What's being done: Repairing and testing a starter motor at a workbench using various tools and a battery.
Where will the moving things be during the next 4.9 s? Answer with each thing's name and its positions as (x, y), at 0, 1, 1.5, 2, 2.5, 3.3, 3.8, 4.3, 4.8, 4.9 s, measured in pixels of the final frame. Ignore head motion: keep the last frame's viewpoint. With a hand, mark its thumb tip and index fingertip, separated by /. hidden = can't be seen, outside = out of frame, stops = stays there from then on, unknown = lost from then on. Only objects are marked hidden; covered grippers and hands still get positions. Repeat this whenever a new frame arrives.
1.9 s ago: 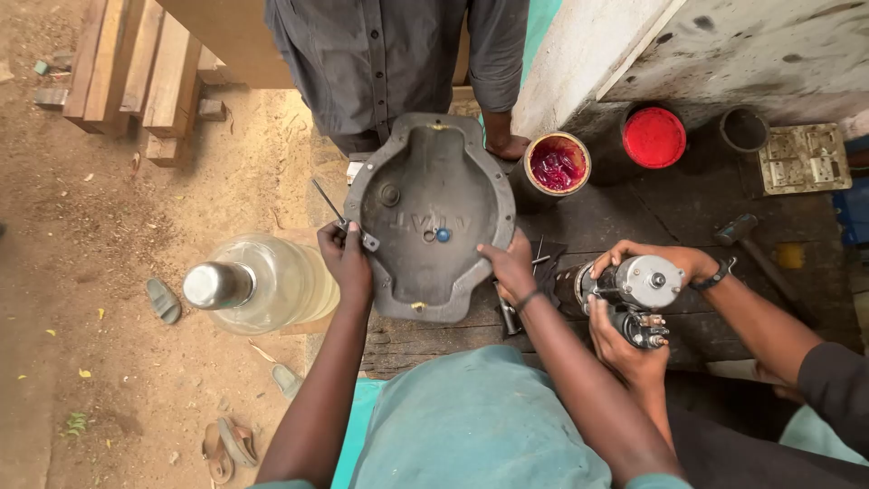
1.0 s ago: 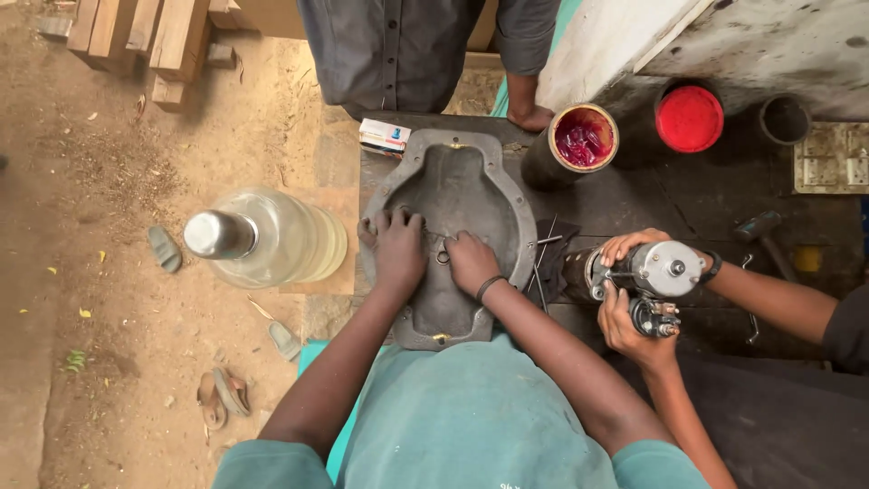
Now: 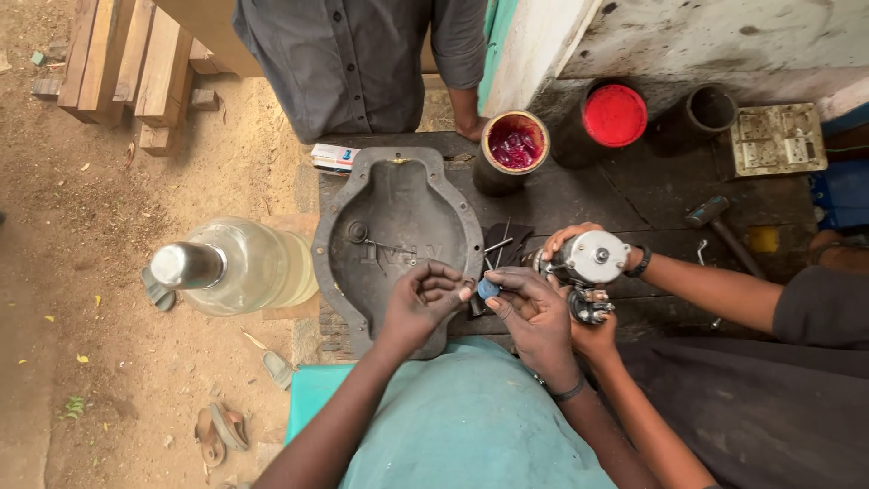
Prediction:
small blue cap: (487, 288) (521, 319) (503, 306) (459, 279) (417, 241) (417, 231) (449, 234) hidden hidden hidden
small dark ring: (468, 284) (515, 319) hidden hidden hidden hidden hidden hidden hidden hidden
left hand: (465, 294)/(455, 281) (522, 333)/(522, 303) (495, 310)/(496, 301) (453, 285)/(453, 277) (421, 246)/(420, 241) (414, 229)/(415, 230) (448, 236)/(446, 236) (462, 272)/(457, 272) stops
right hand: (490, 301)/(490, 274) (531, 337)/(527, 312) (510, 315)/(505, 304) (553, 195)/(544, 158) (524, 164)/(512, 122) (512, 139)/(506, 103) (667, 78)/(611, 81) (661, 256)/(641, 219) (607, 261)/(624, 235) (588, 259)/(622, 233)

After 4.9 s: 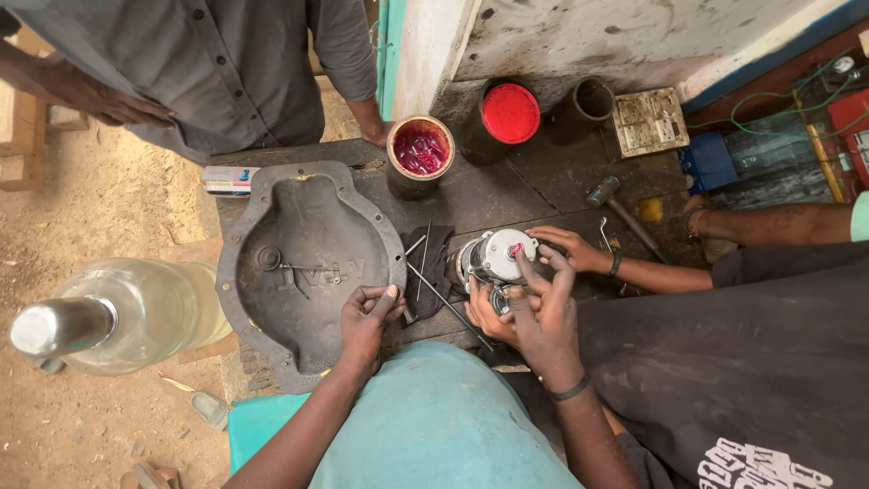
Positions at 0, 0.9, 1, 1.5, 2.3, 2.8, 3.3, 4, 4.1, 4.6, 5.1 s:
small blue cap: hidden hidden hidden hidden hidden hidden hidden hidden hidden (479, 278) (530, 258)
left hand: (392, 290)/(389, 291) (387, 287)/(388, 290) (386, 286)/(386, 290) (383, 284)/(384, 288) (381, 287)/(383, 292) (386, 287)/(388, 290) (381, 305)/(381, 304) (377, 301)/(377, 301) (376, 298)/(378, 298) (474, 292)/(471, 266) (511, 274)/(516, 242)
right hand: (512, 282)/(543, 250) (494, 287)/(534, 255) (497, 284)/(537, 254) (496, 279)/(555, 225) (513, 267)/(569, 217) (482, 305)/(502, 267) (449, 290)/(441, 256) (437, 280)/(443, 275) (430, 289)/(437, 278) (515, 315)/(513, 303) (582, 284)/(587, 276)

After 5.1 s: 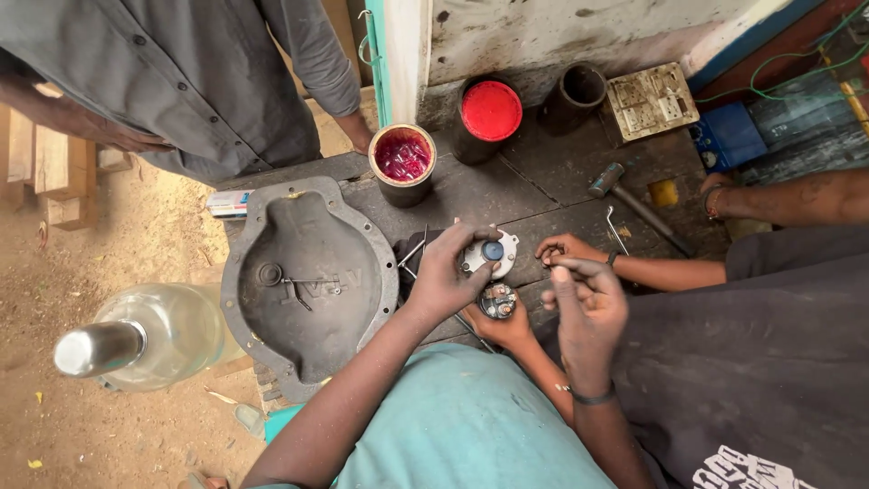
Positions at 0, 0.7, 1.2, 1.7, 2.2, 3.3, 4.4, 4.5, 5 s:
metal bracket with long bolt: (304, 284) (304, 284) (304, 284) (304, 284) (304, 284) (441, 298) (622, 161) (611, 151) (562, 122)
left hand: (490, 266)/(492, 235) (486, 260)/(484, 227) (466, 259)/(460, 223) (437, 250)/(431, 225) (378, 270)/(380, 260) (432, 295)/(438, 267) (598, 175)/(626, 134) (587, 166)/(616, 126) (561, 127)/(578, 101)
right hand: (561, 271)/(566, 264) (486, 237)/(491, 219) (506, 185)/(486, 178) (432, 183)/(437, 168) (450, 164)/(454, 154) (444, 318)/(443, 279) (584, 169)/(582, 156) (583, 158)/(584, 146) (558, 134)/(546, 122)

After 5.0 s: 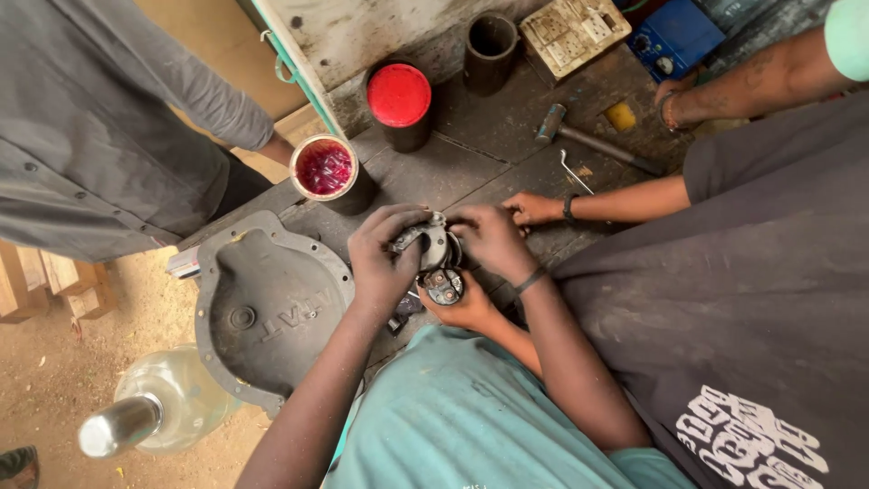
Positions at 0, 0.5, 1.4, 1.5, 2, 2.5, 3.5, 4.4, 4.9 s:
metal bracket with long bolt: (414, 235) (410, 222) (414, 220) (426, 224) (485, 254) (500, 262) (508, 254) (485, 300) (485, 300)
left hand: (414, 239)/(423, 215) (402, 229)/(412, 199) (391, 240)/(406, 202) (402, 243)/(416, 209) (486, 267)/(476, 245) (505, 274)/(495, 254) (514, 263)/(502, 245) (394, 399)/(392, 384) (392, 397)/(391, 384)
right hand: (458, 227)/(445, 216) (436, 222)/(428, 215) (452, 198)/(439, 185) (456, 209)/(447, 195) (509, 241)/(511, 232) (530, 247)/(531, 240) (534, 235)/(536, 220) (461, 362)/(467, 357) (517, 334)/(472, 332)

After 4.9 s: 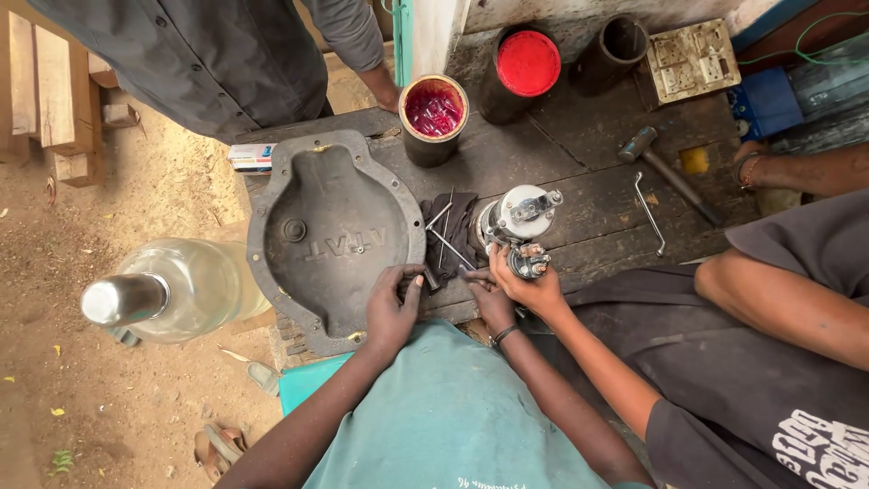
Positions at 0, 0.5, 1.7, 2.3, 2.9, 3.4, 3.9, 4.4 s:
T-handle socket wrench: (458, 255) (459, 259) (587, 133) (632, 72) (659, 115) (665, 108) (646, 99) (608, 105)
left hand: (418, 281)/(418, 270) (416, 282)/(417, 270) (634, 175)/(552, 28) (673, 141)/(730, 48) (712, 183)/(740, 136) (671, 111)/outside (634, 82)/(660, 30) (626, 54)/(670, 70)
right hand: (543, 251)/(500, 242) (482, 287)/(492, 270) (577, 209)/(556, 209) (567, 196)/(578, 148) (576, 197)/(585, 152) (553, 193)/(556, 169) (539, 185)/(547, 178) (532, 181)/(531, 164)

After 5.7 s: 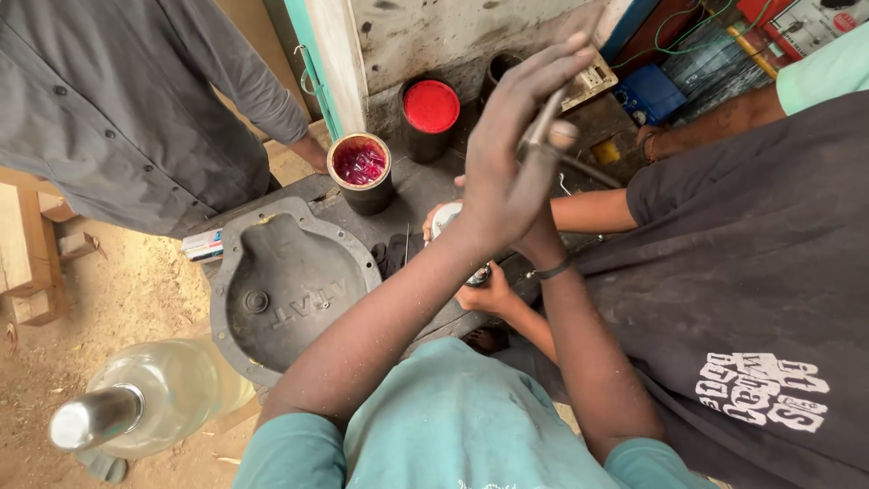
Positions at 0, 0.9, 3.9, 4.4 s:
T-handle socket wrench: (546, 125) (552, 109) (559, 116) (610, 99)
left hand: (557, 98)/(568, 56) (539, 75)/(527, 36) (616, 57)/(618, 66) (665, 2)/(671, 16)
right hand: (488, 184)/(486, 172) (484, 189)/(482, 159) (519, 159)/(517, 164) (533, 173)/(530, 171)

